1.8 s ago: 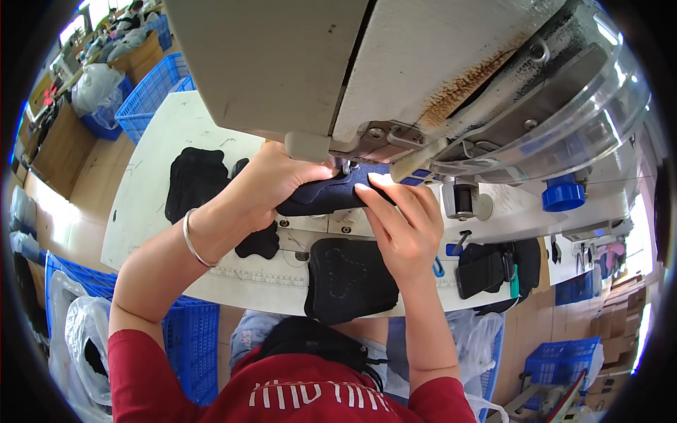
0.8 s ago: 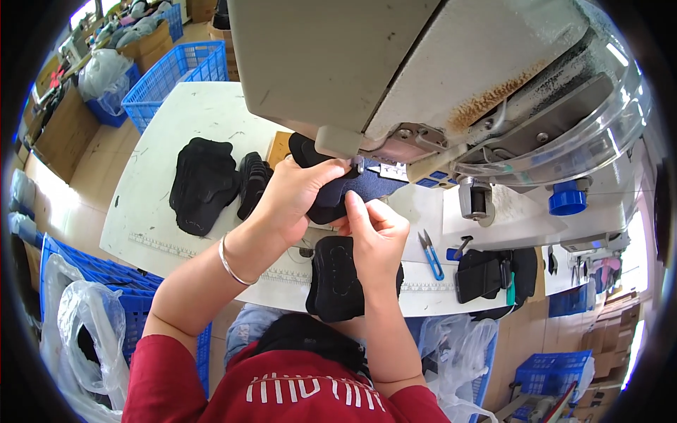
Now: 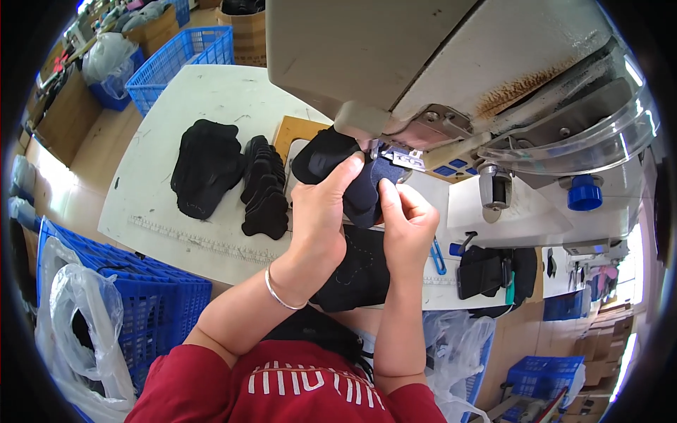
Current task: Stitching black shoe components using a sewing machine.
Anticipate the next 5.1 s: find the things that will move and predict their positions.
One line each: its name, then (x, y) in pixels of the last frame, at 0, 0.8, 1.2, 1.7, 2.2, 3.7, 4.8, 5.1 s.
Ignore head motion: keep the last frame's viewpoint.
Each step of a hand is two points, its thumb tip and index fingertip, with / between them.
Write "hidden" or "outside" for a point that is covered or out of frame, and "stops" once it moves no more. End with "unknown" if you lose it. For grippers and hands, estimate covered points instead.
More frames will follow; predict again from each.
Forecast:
black shoe panel with attached overlay: (347, 174) (351, 176) (353, 176) (354, 175) (356, 175) (363, 163) (329, 145) (335, 151)
left hand: (354, 159)/(355, 156) (331, 159)/(339, 170) (331, 162)/(337, 171) (330, 162)/(340, 175) (332, 158)/(340, 164) (353, 146)/(354, 152) (356, 154)/(360, 165) (330, 135)/(337, 147)
right hand: (383, 183)/(379, 204) (386, 199)/(377, 210) (381, 203)/(373, 214) (385, 201)/(376, 214) (388, 195)/(379, 204) (350, 196)/(338, 193) (360, 201)/(371, 170) (362, 198)/(369, 167)

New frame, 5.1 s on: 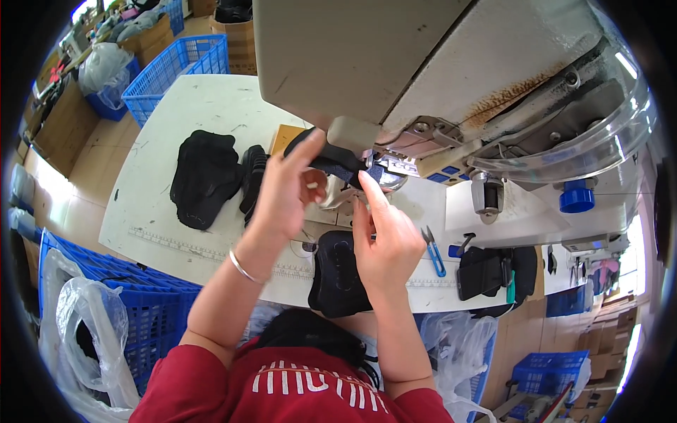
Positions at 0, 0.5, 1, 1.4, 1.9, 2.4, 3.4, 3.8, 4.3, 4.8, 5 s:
black shoe panel with attached overlay: (330, 160) (323, 158) (325, 163) (323, 165) (320, 170) (317, 178) (329, 196) (329, 192) (326, 178) (324, 162) (322, 152)
left hand: (324, 143)/(332, 155) (310, 147)/(317, 157) (310, 164)/(317, 174) (314, 173)/(321, 181) (320, 185)/(325, 188) (333, 197)/(338, 198) (353, 216)/(354, 217) (352, 212)/(354, 215) (349, 193)/(352, 201) (349, 176)/(350, 185) (347, 168)/(352, 175)
right hand: (358, 205)/(364, 174) (362, 206)/(368, 176) (375, 203)/(375, 174) (383, 203)/(383, 175) (385, 202)/(379, 176) (391, 201)/(385, 175) (374, 222)/(367, 229) (374, 219)/(368, 229) (371, 202)/(367, 216) (367, 190)/(361, 204) (359, 204)/(351, 210)

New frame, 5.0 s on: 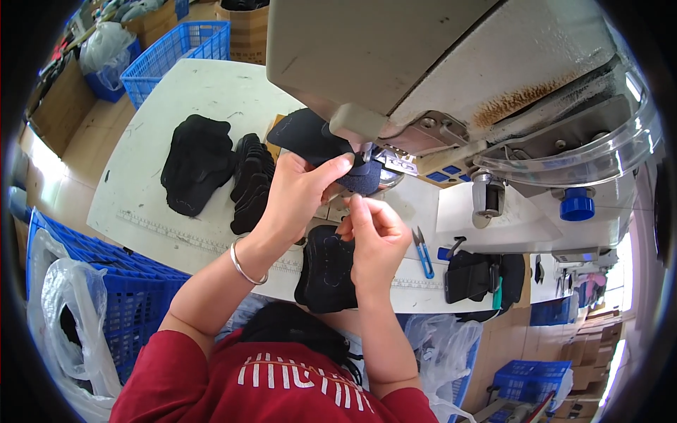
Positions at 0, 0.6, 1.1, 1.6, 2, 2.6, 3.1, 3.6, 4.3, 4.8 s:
black shoe panel with attached overlay: (320, 144) (312, 138) (310, 139) (315, 145) (313, 172) (315, 181) (322, 186) (328, 189) (351, 198) (350, 191)
left hand: (345, 162)/(349, 169) (344, 157)/(356, 149) (345, 157)/(351, 145) (272, 124)/(297, 131) (321, 147)/(320, 149) (319, 161)/(318, 164) (327, 175)/(332, 175) (332, 183)/(336, 179) (361, 208)/(362, 198) (368, 200)/(371, 192)
right hand: (354, 200)/(346, 205) (335, 236)/(327, 236) (329, 237)/(321, 237) (337, 242)/(332, 241) (349, 207)/(361, 178) (366, 204)/(365, 170) (372, 207)/(369, 177) (361, 212)/(368, 186) (420, 186)/(404, 188) (393, 190)/(399, 175)

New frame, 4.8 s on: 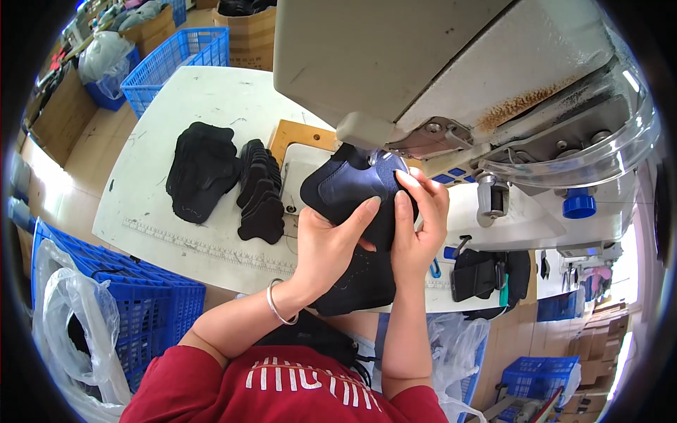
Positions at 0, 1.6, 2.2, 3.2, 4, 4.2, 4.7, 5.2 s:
black shoe panel with attached overlay: (357, 195) (358, 182) (355, 175) (355, 177) (351, 171) (354, 170) (237, 159) (208, 172)
black rounded shoe panel with dotted markings: (360, 277) (360, 277) (360, 277) (360, 277) (360, 277) (360, 277) (360, 277) (334, 271)
small black lobed overlay piece: (261, 222) (261, 222) (261, 222) (261, 222) (261, 222) (261, 222) (261, 222) (243, 223)
left hand: (375, 203)/(377, 195) (352, 164)/(357, 159) (359, 166)/(364, 175) (339, 164)/(340, 165) (345, 166)/(347, 172) (343, 169)/(345, 165) (223, 162)/(223, 141) (270, 233)/(252, 209)
right hand: (399, 193)/(404, 178) (378, 203)/(376, 191) (401, 190)/(400, 179) (385, 200)/(384, 183) (414, 191)/(402, 183) (436, 182)/(419, 181) (400, 254)/(410, 234) (396, 268)/(412, 242)

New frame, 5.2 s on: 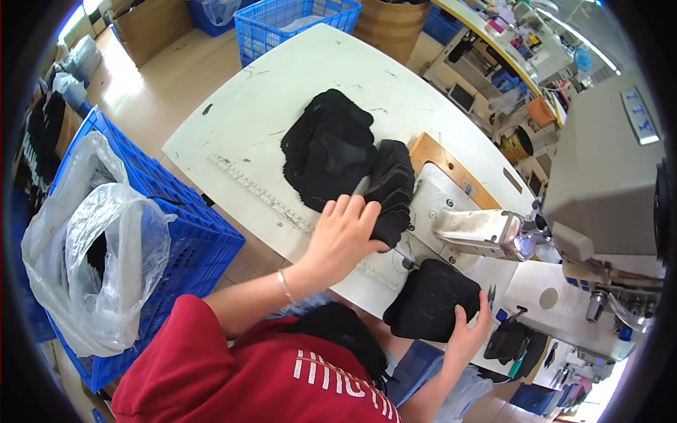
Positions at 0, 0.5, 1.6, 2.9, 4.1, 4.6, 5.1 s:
black rounded shoe panel with dotted markings: (435, 300) (439, 298) (467, 290) (467, 290) (501, 246) (501, 236) (498, 236)
small black lobed overlay piece: (385, 228) (383, 223) (463, 298) (467, 296) (515, 238) stops
left hand: (376, 236)/(370, 208) (376, 227)/(381, 210) (437, 270)/(433, 272) unknown
right hand: (460, 309)/(483, 292) (489, 313)/(495, 312) (452, 302)/(453, 294) (459, 296)/(460, 288) (482, 276)/(510, 264) (494, 263)/(511, 247) (494, 261)/(512, 247)

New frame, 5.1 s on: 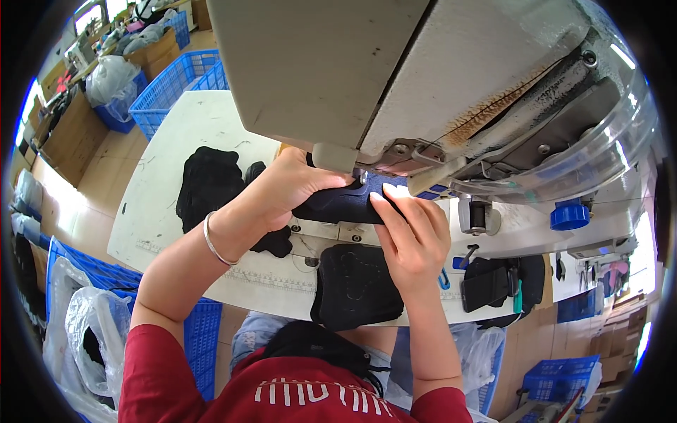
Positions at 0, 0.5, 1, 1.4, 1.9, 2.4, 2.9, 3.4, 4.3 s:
small black lobed overlay piece: (334, 192) (332, 190) (335, 189) (330, 180) (333, 190) (340, 200) (343, 202) stops
left hand: (350, 177)/(348, 161) (347, 174)/(349, 171) (348, 178)/(352, 174) (344, 177)/(348, 166) (343, 177)/(345, 170) (348, 186)/(345, 180) (325, 185)/(333, 189) (339, 202)/(345, 201) (339, 198)/(343, 204)
right hand: (382, 222)/(382, 200) (380, 220)/(381, 202) (397, 220)/(426, 200) (370, 223)/(382, 220) (363, 213)/(358, 233) (380, 210)/(375, 225) (380, 219)/(373, 227) (387, 221)/(376, 232) (381, 219)/(372, 227)

